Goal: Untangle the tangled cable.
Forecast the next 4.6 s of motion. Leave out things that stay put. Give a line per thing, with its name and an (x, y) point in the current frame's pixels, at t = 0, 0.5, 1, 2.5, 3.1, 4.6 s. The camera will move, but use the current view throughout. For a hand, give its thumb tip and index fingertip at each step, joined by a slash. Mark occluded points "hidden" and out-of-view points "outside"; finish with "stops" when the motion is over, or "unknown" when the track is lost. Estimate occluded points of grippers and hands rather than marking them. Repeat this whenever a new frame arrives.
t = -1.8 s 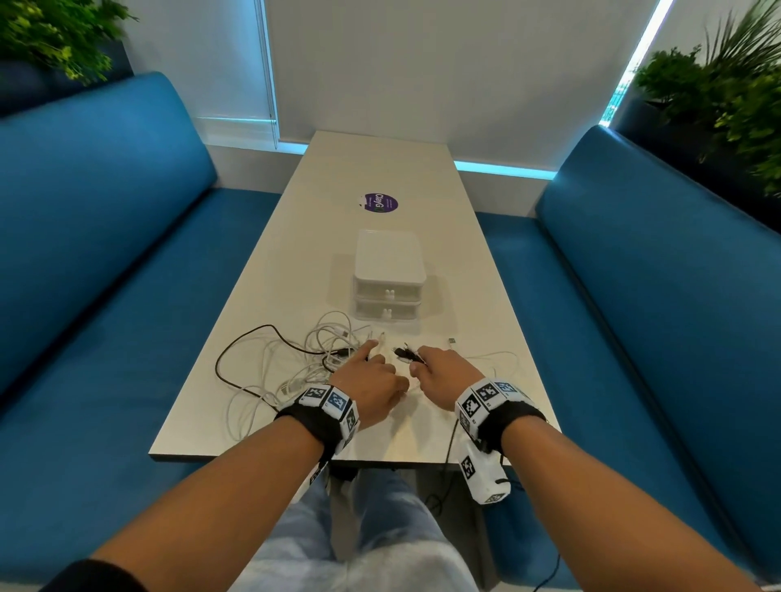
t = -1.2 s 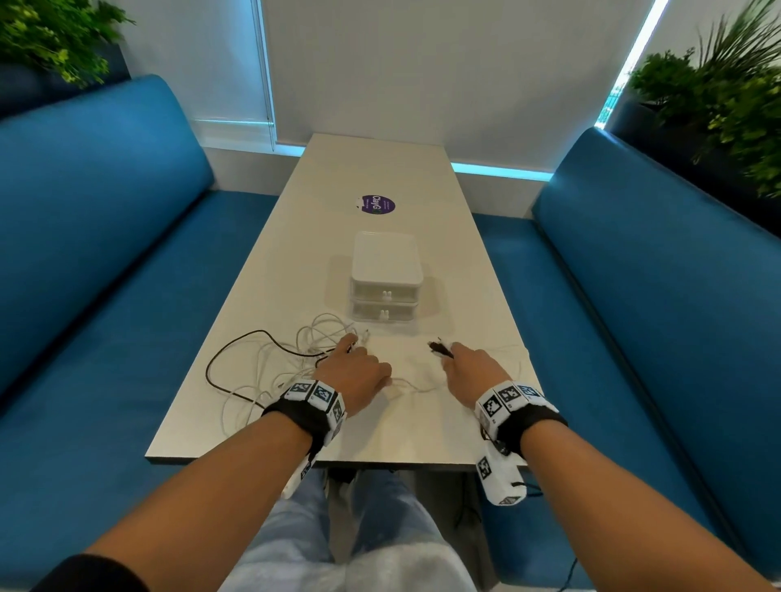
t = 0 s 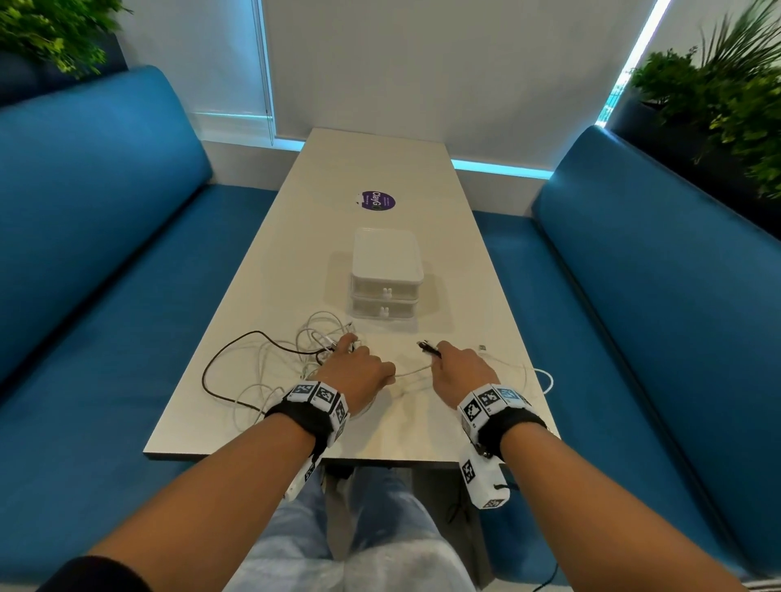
bunch of cables with black plugs: (431, 349) (407, 360) (414, 339) (466, 353) (428, 365) (416, 364)
white cable: (519, 369) (512, 365) (525, 365) (549, 379) (541, 386) (549, 389)
left hand: (387, 373)/(380, 376) (384, 369)/(382, 375) (379, 371)/(382, 372) (380, 366)/(372, 370) (377, 371)/(367, 369) (410, 360)/(404, 367)
right hand: (435, 357)/(441, 362) (411, 367)/(416, 374) (422, 347)/(425, 348) (472, 359)/(476, 367) (438, 370)/(442, 373) (412, 369)/(414, 381)

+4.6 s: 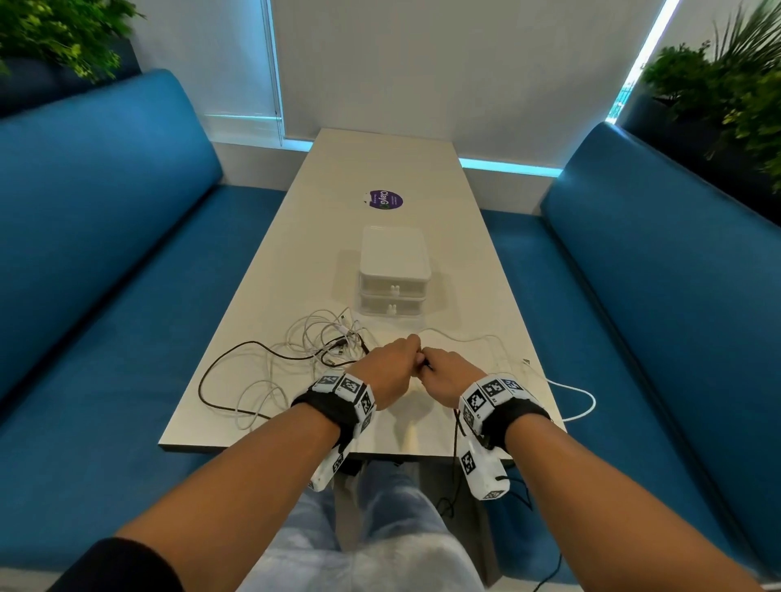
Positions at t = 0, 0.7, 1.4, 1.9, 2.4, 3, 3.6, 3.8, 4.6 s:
tangled white cables: (311, 348) (338, 379) (319, 342) (319, 347) (324, 348) (326, 348) stops
long black cable: (234, 347) (322, 411) (241, 346) stops
bunch of cables with black plugs: (423, 360) (411, 346) (421, 317) (440, 331) (463, 337) (407, 352) (421, 337) (421, 348) (450, 340)
white cable: hidden hidden (407, 340) (423, 355) (430, 372) (457, 338) (468, 340) (466, 344) (436, 374)
left hand: (418, 356)/(411, 363) (340, 330)/(348, 327) (404, 330)/(395, 324) (418, 351)/(413, 358) (404, 377)/(391, 379) (399, 380)/(395, 378) (408, 367)/(408, 366) (402, 364)/(404, 365) (392, 369)/(390, 371)
right hand: (419, 365)/(421, 377) (415, 357)/(412, 366) (420, 322)/(411, 340) (430, 328)/(428, 350) (468, 346)/(473, 354) (404, 360)/(415, 375) (421, 347)/(429, 352) (418, 354)/(420, 363) (459, 347)/(462, 348)

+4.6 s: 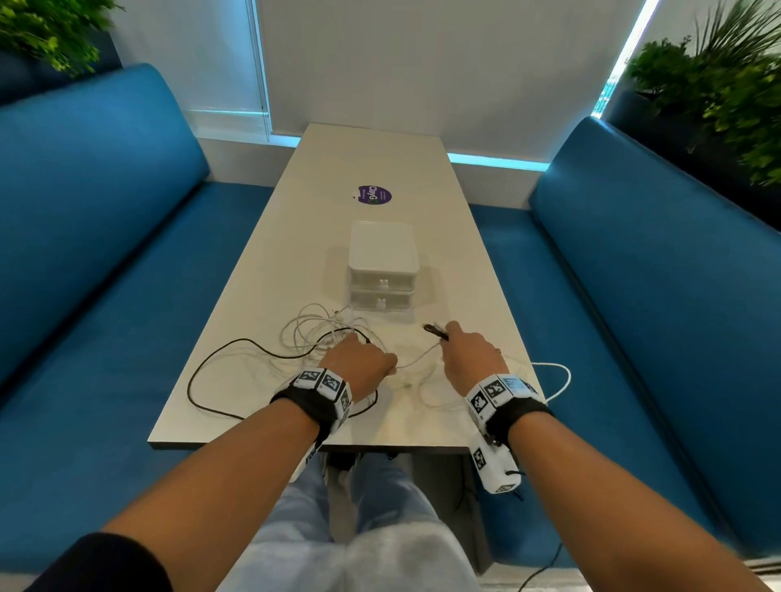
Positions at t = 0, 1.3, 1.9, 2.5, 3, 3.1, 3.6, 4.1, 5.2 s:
tangled white cables: (315, 337) (309, 331) (351, 364) (353, 360) (325, 330) stops
bunch of cables with black plugs: (438, 332) (413, 358) (416, 353) (442, 351) (465, 341) (474, 341) (461, 334) (452, 338) (456, 343)
white cable: (425, 366) (412, 386) (408, 384) (413, 377) (426, 371) (429, 371) (431, 369) (424, 369) (432, 354)
left hand: (382, 362)/(379, 364) (392, 359)/(386, 364) (374, 313)/(382, 326) (361, 270)/(369, 311) (393, 382)/(377, 370) (380, 382)/(367, 373) (381, 378)/(383, 376) (383, 374)/(384, 372) (370, 356)/(373, 366)
right hand: (447, 339)/(450, 340) (417, 362)/(422, 367) (413, 357)/(424, 368) (446, 354)/(455, 358) (478, 355)/(478, 357) (488, 354)/(486, 356) (464, 339)/(475, 348) (452, 343)/(464, 352) (459, 346)/(466, 354)

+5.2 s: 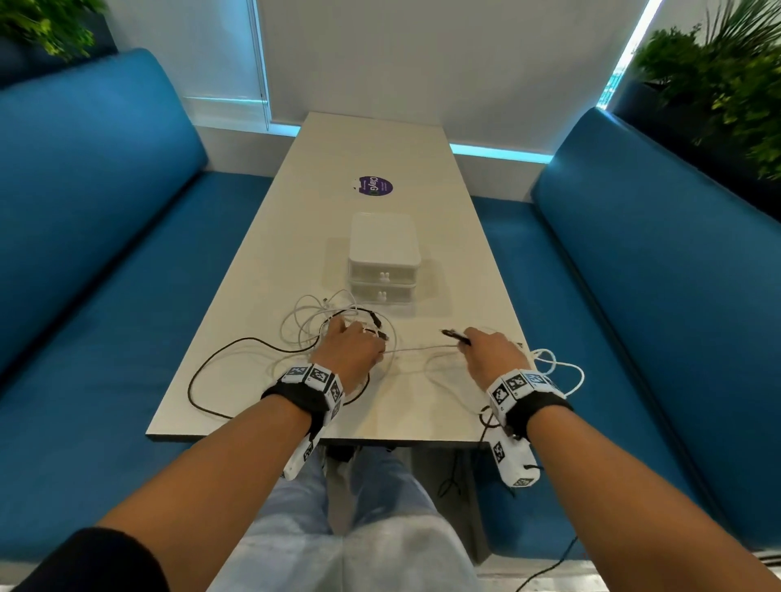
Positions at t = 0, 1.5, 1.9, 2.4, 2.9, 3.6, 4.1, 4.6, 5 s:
bunch of cables with black plugs: (458, 337) (478, 339) (426, 328) (412, 350) (444, 365) (427, 350) (418, 355) (416, 339) (415, 338)
white cable: (433, 348) (443, 371) (429, 376) (462, 333) (468, 339) (462, 334) stops
left hand: (370, 350)/(373, 359) (365, 359)/(378, 358) (371, 363)/(385, 365) (383, 362)/(396, 372) (381, 346)/(384, 343) (422, 332)/(412, 339) (414, 338)/(401, 348) (363, 333)/(369, 323) (342, 335)/(358, 317)
right hand: (460, 340)/(467, 348) (498, 350)/(496, 355) (431, 332)/(436, 335) (417, 354)/(420, 359) (465, 366)/(460, 365) (417, 348)/(427, 357) (411, 358)/(417, 366) (421, 352)/(424, 358) (422, 350)/(418, 359)

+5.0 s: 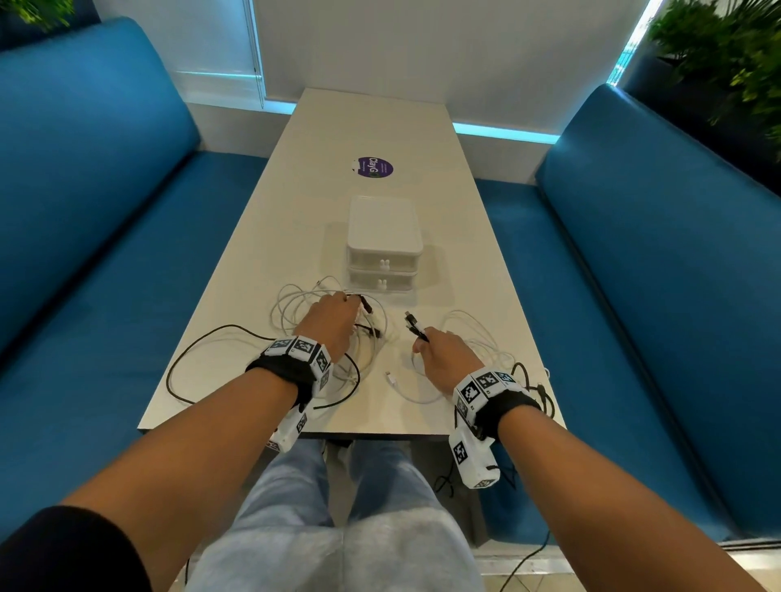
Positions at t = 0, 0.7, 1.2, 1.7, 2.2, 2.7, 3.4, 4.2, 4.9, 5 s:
tangled white cables: (307, 312) (308, 313) (311, 315) (320, 324) stops
long black cable: (216, 328) (218, 329) (218, 330) (217, 332) (223, 329) (223, 329) (221, 329) (223, 326) (365, 357) (393, 357)
bunch of cables with black plugs: (416, 328) (418, 328) (420, 328) (425, 321) (436, 315) (429, 320) (429, 331) (400, 328) (451, 339) (448, 330)
left hand: (340, 326)/(357, 307) (350, 311)/(357, 308) (350, 308)/(345, 311) (367, 304)/(368, 296) (401, 333)/(394, 322) (413, 353)/(406, 338) (394, 357)/(393, 368) (391, 361)/(386, 367) (372, 353)/(372, 371) (376, 354)/(378, 370)
right hand: (424, 341)/(420, 350) (426, 342)/(420, 350) (429, 341)/(424, 349) (433, 337)/(425, 345) (435, 326)/(422, 338) (421, 329)/(425, 349) (436, 336)/(441, 343) (398, 337)/(405, 356) (461, 345)/(466, 346) (456, 338)/(463, 341)

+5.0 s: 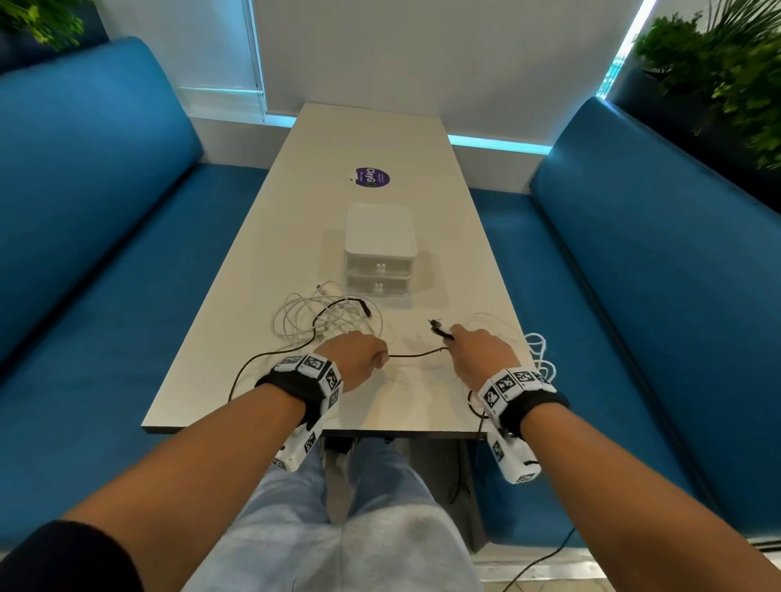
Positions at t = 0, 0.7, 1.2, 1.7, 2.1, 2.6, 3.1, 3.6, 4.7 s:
long black cable: (388, 355) (387, 350) (395, 344) (392, 352) (402, 347) (398, 352) (411, 345) (405, 352) (413, 341)
bunch of cables with black plugs: (442, 331) (398, 337) (444, 338) (403, 342) (449, 336) (407, 344) (439, 329) (429, 348) (431, 333)
left hand: (372, 354)/(374, 369) (392, 349)/(383, 360) (378, 346)/(370, 356) (390, 349)/(384, 351) (376, 345)/(369, 353) (395, 351)/(390, 354) (377, 349)/(375, 358) (367, 346)/(368, 358) (384, 337)/(389, 344)
right hand: (449, 337)/(456, 341) (403, 345)/(404, 354) (455, 344)/(453, 346) (408, 351)/(410, 354) (464, 345)/(462, 341) (409, 352)/(412, 356) (449, 338)/(447, 336) (434, 353)/(437, 359) (436, 340)/(436, 348)

